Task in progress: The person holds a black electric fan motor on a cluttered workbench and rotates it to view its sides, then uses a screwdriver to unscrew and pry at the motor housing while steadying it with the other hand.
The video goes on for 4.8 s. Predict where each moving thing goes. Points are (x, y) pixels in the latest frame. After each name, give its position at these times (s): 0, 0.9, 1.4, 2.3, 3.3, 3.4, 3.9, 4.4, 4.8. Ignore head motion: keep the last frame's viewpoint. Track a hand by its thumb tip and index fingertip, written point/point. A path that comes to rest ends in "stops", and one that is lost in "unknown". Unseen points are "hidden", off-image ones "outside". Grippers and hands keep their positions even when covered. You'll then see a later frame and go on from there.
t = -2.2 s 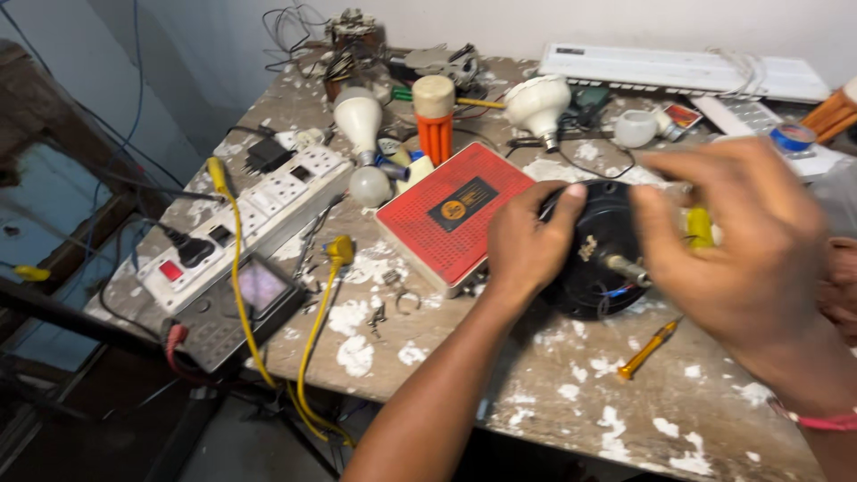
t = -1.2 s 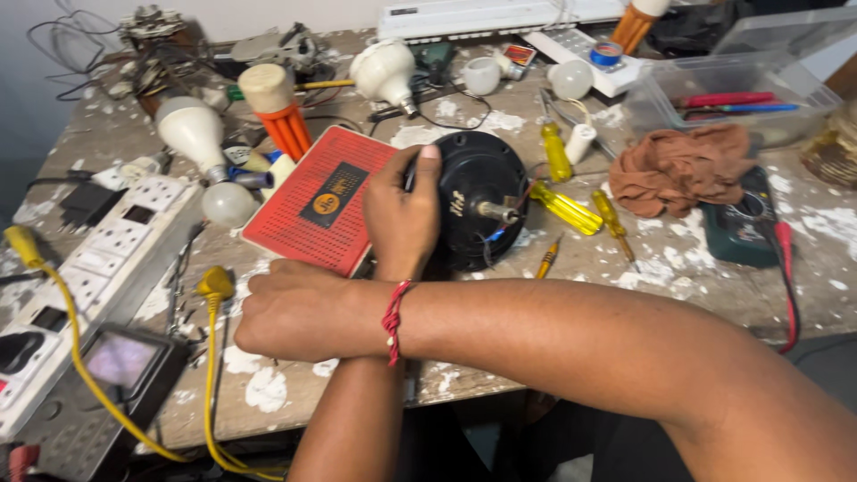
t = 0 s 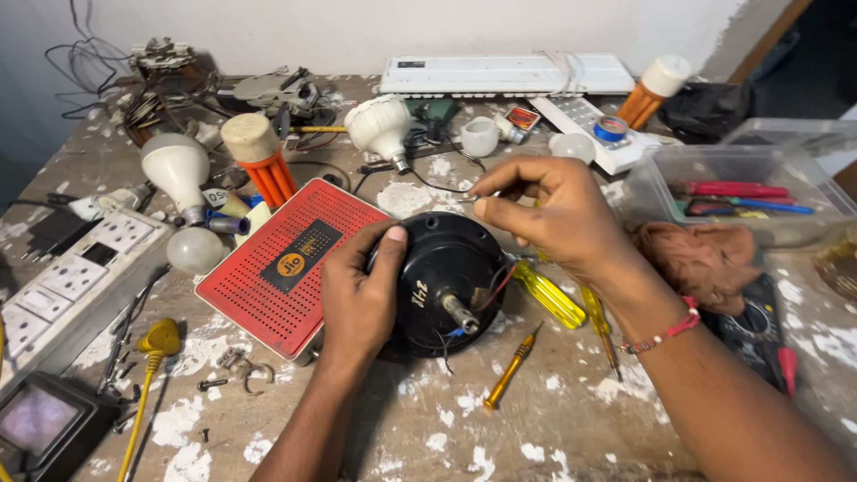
small metal screw: (469, 199) (437, 231) (447, 234) (432, 217) stops
right hand: (478, 210)/(472, 198) (446, 238)/(443, 225) (458, 239)/(456, 230) (437, 220)/(448, 223) (440, 219)/(444, 216) (439, 217)/(443, 217) (436, 221)/(443, 220) (459, 220)/(459, 200) (460, 196)/(473, 179)

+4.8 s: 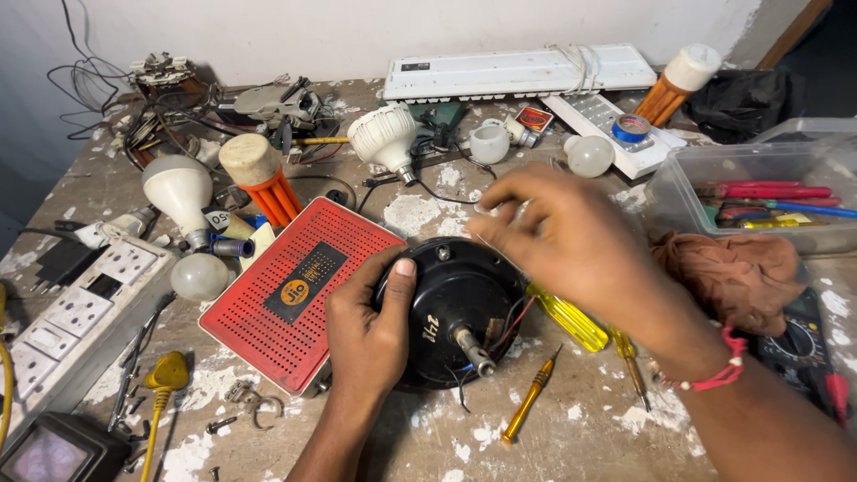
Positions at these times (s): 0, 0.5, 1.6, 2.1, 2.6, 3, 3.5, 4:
black electric fan motor: (451, 313) (448, 323) (444, 334) (442, 334) (443, 334) (435, 341) stops
small metal screw: (443, 253) (443, 253) (421, 314) (417, 315) (421, 320) (410, 328) (412, 332) (407, 325)
large yellow-handled screwdriver: (564, 315) (571, 300) (587, 391) (584, 398) (578, 408) (567, 410) (567, 411) (560, 406)
left hand: (407, 264)/(407, 252) (402, 269)/(402, 258) (402, 279)/(396, 268) (400, 278)/(395, 266) (412, 277)/(402, 270) (412, 283)/(391, 302) stops
right hand: (468, 235)/(482, 213) (573, 317)/(587, 288) (640, 429)/(585, 368) (631, 429)/(580, 369) (647, 445)/(570, 380) (641, 458)/(562, 390) (646, 459)/(563, 392) (636, 454)/(555, 389)

